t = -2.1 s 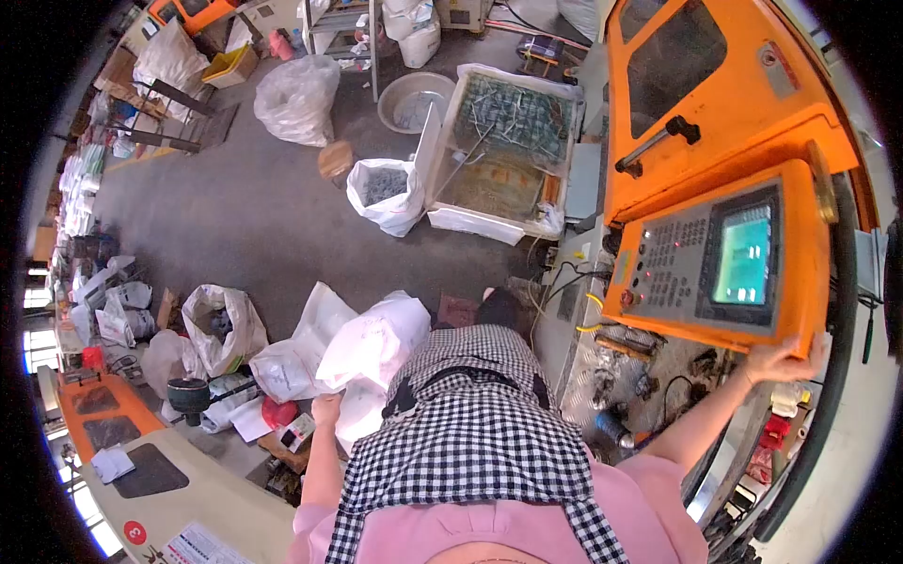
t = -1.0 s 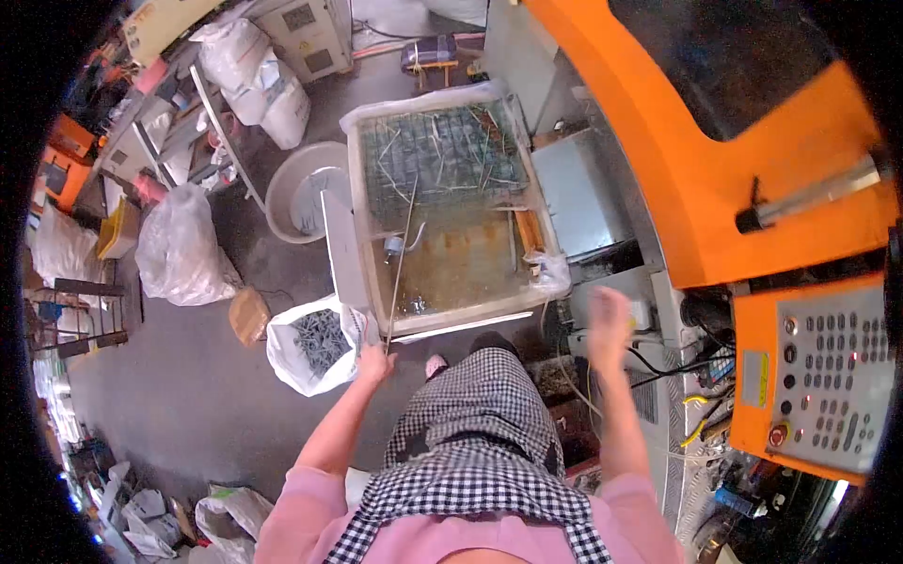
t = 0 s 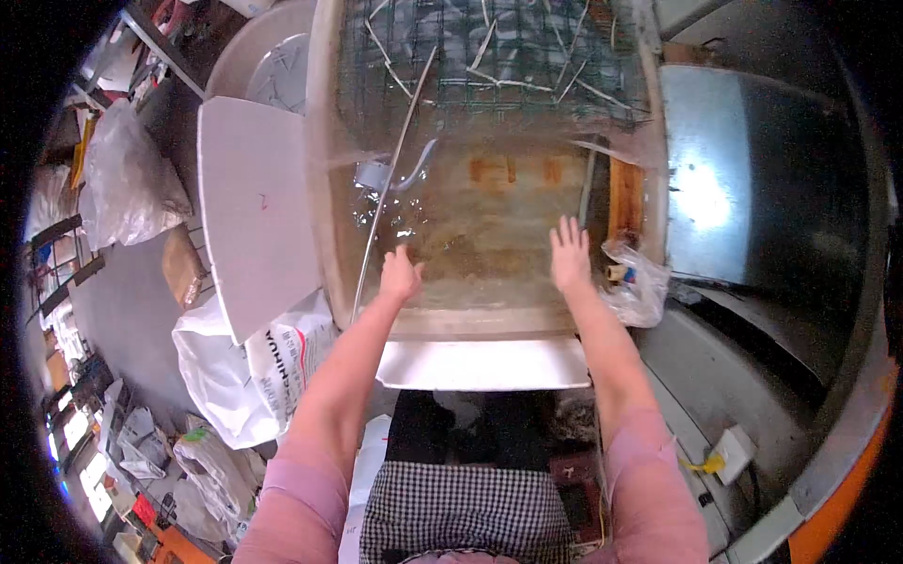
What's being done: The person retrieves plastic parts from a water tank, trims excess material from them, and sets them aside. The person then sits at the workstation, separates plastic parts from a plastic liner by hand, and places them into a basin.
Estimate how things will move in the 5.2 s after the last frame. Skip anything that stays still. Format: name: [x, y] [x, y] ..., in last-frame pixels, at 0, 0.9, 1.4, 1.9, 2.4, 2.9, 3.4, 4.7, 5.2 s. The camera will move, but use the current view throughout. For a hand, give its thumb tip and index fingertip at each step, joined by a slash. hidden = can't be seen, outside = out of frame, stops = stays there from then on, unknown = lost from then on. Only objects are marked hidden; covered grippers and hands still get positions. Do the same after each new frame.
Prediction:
gray plastic ring part with curved handle: [372, 176] [372, 176] [399, 163] [446, 210] [447, 220] [435, 227] [434, 215] hidden hidden
gray plastic ring part with curved handle: hidden [591, 193] [547, 211] [470, 243] stops
thin gray plastic sprue: hidden hidden hidden hidden hidden hidden hidden [372, 296] [281, 344]
left hand: [424, 266]/[407, 251] [414, 185]/[384, 213] [411, 172]/[401, 185] [440, 215]/[447, 223] [446, 261]/[450, 237] [452, 257]/[445, 237] [450, 243]/[443, 223] [386, 290]/[389, 285] [303, 329]/[301, 315]
right hand: [559, 252]/[558, 228] [561, 206]/[553, 182] [535, 234]/[537, 212] [461, 228]/[473, 204] [464, 212]/[461, 219] [446, 217]/[451, 221] [451, 228]/[467, 217] [434, 154]/[437, 150] [413, 217]/[427, 190]

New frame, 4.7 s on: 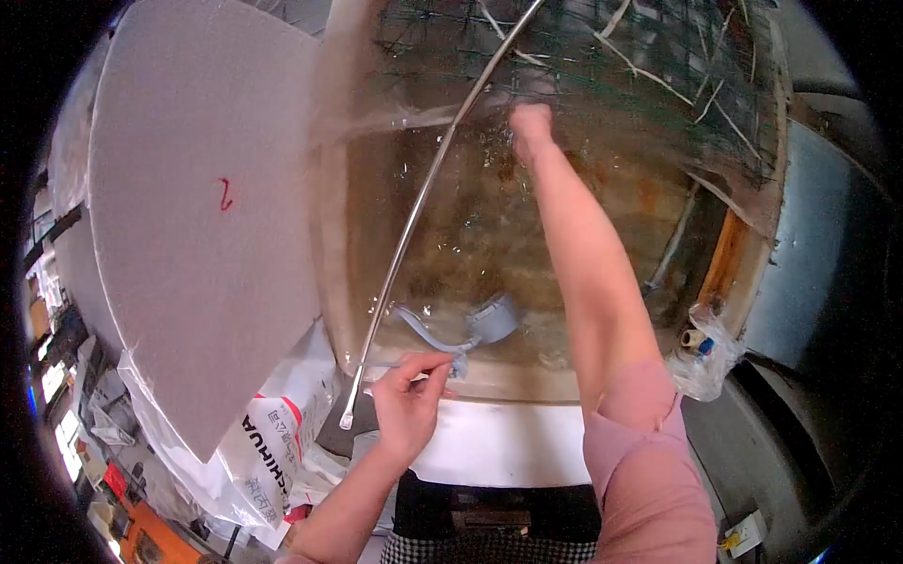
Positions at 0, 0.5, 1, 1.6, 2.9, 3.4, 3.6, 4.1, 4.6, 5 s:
gray plastic ring part with curved handle: [492, 319] [492, 319] [456, 318] [554, 307] [546, 307] [571, 303] [583, 281] [546, 138] [550, 140] [560, 222]
thin gray plastic sprue: [420, 375] [290, 517] hidden hidden hidden hidden hidden hidden hidden hidden
thin gray plastic sprue: hidden hidden hidden [554, 349] [562, 290] [541, 315] [501, 286] [405, 385] [360, 411] [381, 414]
left hand: [446, 368]/[451, 359] [323, 488]/[322, 482] [205, 475]/[185, 461] [558, 379]/[553, 339] [563, 360]/[561, 321] [582, 351]/[577, 328] [553, 314]/[539, 302] [430, 396]/[427, 377] [405, 421]/[402, 402] [426, 430]/[423, 407]
right hand: [508, 132]/[512, 127] [483, 231]/[508, 191] [449, 328]/[473, 310] [565, 308]/[555, 312] [568, 307]/[570, 305] [579, 330]/[597, 297] [588, 307]/[615, 268] [550, 171]/[573, 112] [552, 166]/[580, 110] [580, 252]/[566, 196]

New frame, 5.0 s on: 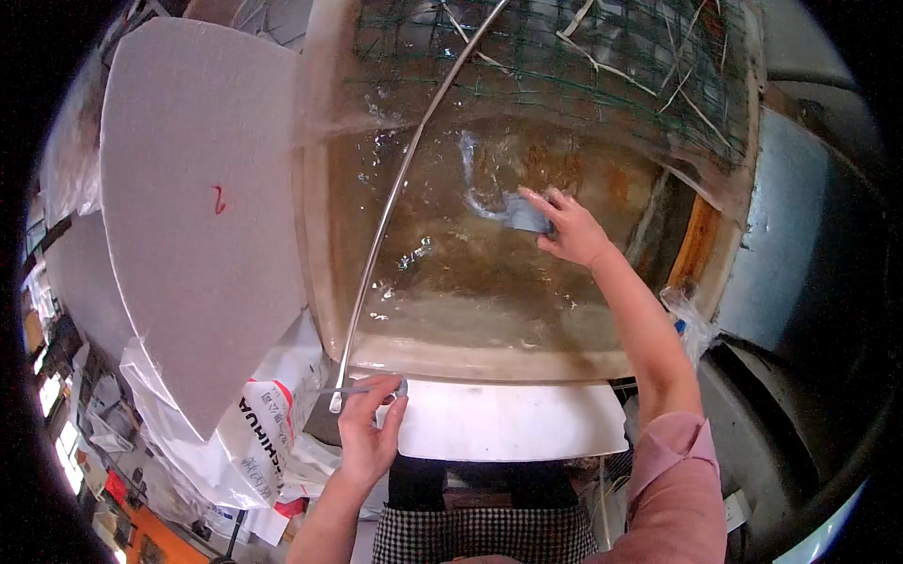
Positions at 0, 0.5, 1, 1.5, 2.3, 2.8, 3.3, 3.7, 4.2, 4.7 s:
gray plastic ring part with curved handle: [526, 211] [510, 120] hidden hidden hidden hidden hidden hidden hidden hidden
gray plastic ring part with curved handle: hidden hidden hidden hidden hidden hidden hidden [595, 183] [549, 285] [549, 293]
thin gray plastic sprue: [360, 389] [355, 380] [325, 403] [312, 425] [375, 410] [383, 382] hidden hidden hidden hidden
thin gray plastic sprue: hidden hidden hidden hidden hidden hidden hidden [565, 203] [563, 334] [563, 315]
left hand: [401, 403]/[396, 382] [392, 391]/[388, 369] [373, 410]/[352, 371] [358, 426]/[337, 391] [415, 416]/[407, 378] [409, 393]/[404, 366] [161, 474]/[143, 467] [175, 464]/[148, 454] [558, 314]/[548, 260] [555, 349]/[558, 304]
right hand: [545, 239]/[527, 188] [487, 122]/[510, 100] [472, 122]/[476, 111] [444, 68]/[452, 50] [678, 151]/[672, 140] [689, 139]/[687, 129] [649, 162]/[642, 161] [634, 205]/[627, 210] [587, 245]/[575, 252] [565, 287]/[565, 269]

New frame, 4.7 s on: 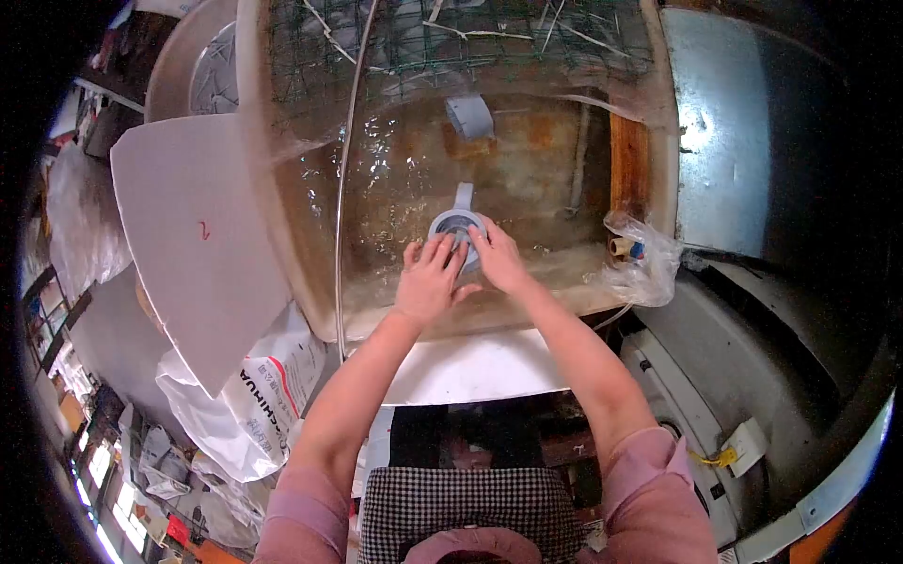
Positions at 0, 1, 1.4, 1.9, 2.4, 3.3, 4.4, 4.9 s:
gray plastic ring part with curved handle: [457, 237] [484, 245] [537, 191] [516, 102] hidden hidden hidden hidden
gray plastic ring part with curved handle: [470, 117] [470, 117] [470, 117] [470, 117] [470, 117] [470, 117] [518, 218] [523, 216]
gray plastic ring part with curved handle: hidden hidden hidden hidden hidden [520, 105] [439, 190] [439, 190]
thin gray plastic sprue: [459, 250] [499, 189] [499, 189] [499, 189] [499, 189] [499, 189] hidden hidden
thin gray plastic sprue: hidden hidden hidden [494, 157] [494, 157] [494, 157] [502, 217] [494, 220]
left hand: [473, 284]/[460, 243] [481, 280]/[483, 254] [507, 281]/[511, 239] [444, 322]/[437, 284] [442, 254]/[430, 217] [465, 249]/[456, 215] [500, 251]/[504, 238] [505, 240]/[505, 230]
right hand: [472, 229]/[477, 216] [496, 262]/[527, 226] [550, 194]/[555, 183] [513, 81]/[523, 72] [538, 70]/[546, 67] [528, 98]/[535, 106] [506, 241]/[521, 207] [521, 246]/[539, 207]

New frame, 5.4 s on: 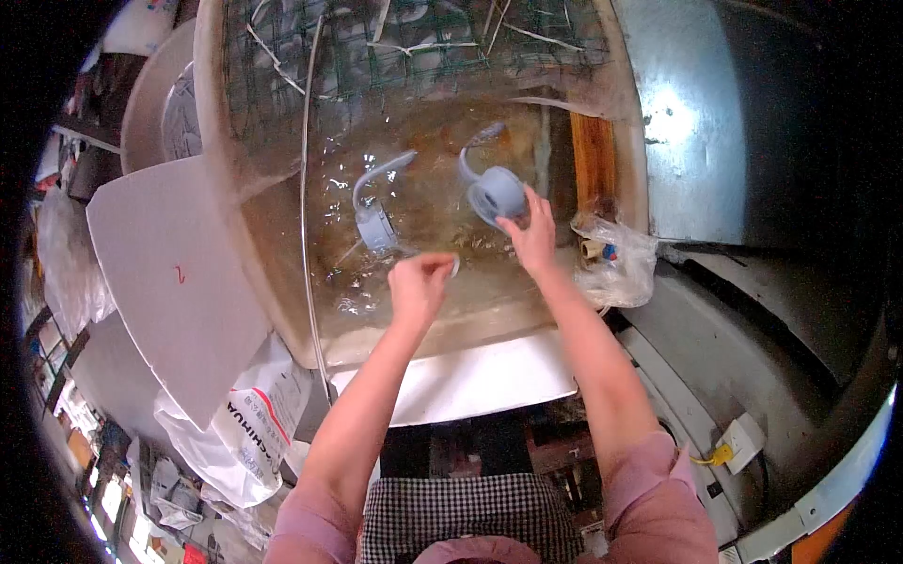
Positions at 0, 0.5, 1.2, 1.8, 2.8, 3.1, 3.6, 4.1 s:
gray plastic ring part with curved handle: [497, 196] [485, 110] hidden hidden hidden hidden hidden hidden
gray plastic ring part with curved handle: [375, 227] [375, 227] [375, 227] [305, 290] [372, 293] [399, 281] [409, 261] [424, 231]
thin gray plastic sprue: [423, 257] [358, 292] [252, 382] hidden hidden hidden hidden hidden
thin gray plastic sprue: [347, 254] [347, 254] [347, 254] [289, 319] [369, 292] [383, 285] [406, 272] [429, 261]
left hand: [446, 264]/[446, 257] [388, 305]/[389, 299] [300, 370]/[291, 358] [206, 460]/[201, 456] [424, 295]/[411, 264] [441, 295]/[427, 263] [439, 261]/[438, 250] [433, 237]/[435, 237]
right hand: [502, 221]/[528, 187] [480, 102]/[488, 97] [412, 168]/[438, 145] [350, 287]/[368, 244] [422, 271]/[422, 245] [441, 271]/[450, 230] [454, 250]/[455, 220] [468, 240]/[474, 219]

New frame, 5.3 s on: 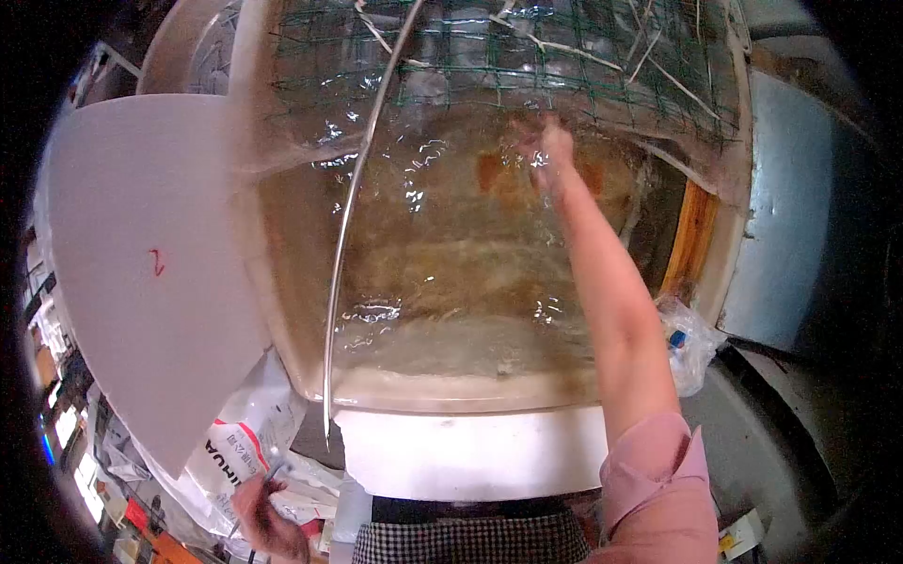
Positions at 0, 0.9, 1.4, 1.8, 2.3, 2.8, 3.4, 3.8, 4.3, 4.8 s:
thin gray plastic sprue: [260, 493] [205, 503] [191, 499] [185, 487] [178, 473] [322, 502] [447, 503] [146, 552] hidden hidden
left hand: [266, 500]/[255, 481] [195, 511]/[195, 507] [185, 501]/[186, 496] [184, 461]/[183, 448] [170, 481]/[169, 472] [319, 507]/[322, 492] [420, 493]/[434, 477] [144, 563]/[140, 549] [166, 504]/[145, 487] outside/[237, 561]
right hand: [548, 111]/[530, 112] [413, 104]/[429, 103] [430, 63]/[425, 61] [472, 239]/[475, 195] [570, 337]/[583, 312] [582, 356]/[580, 346] outside/[586, 539] [638, 478]/[644, 453] [595, 558]/[617, 526] [688, 420]/[692, 380]

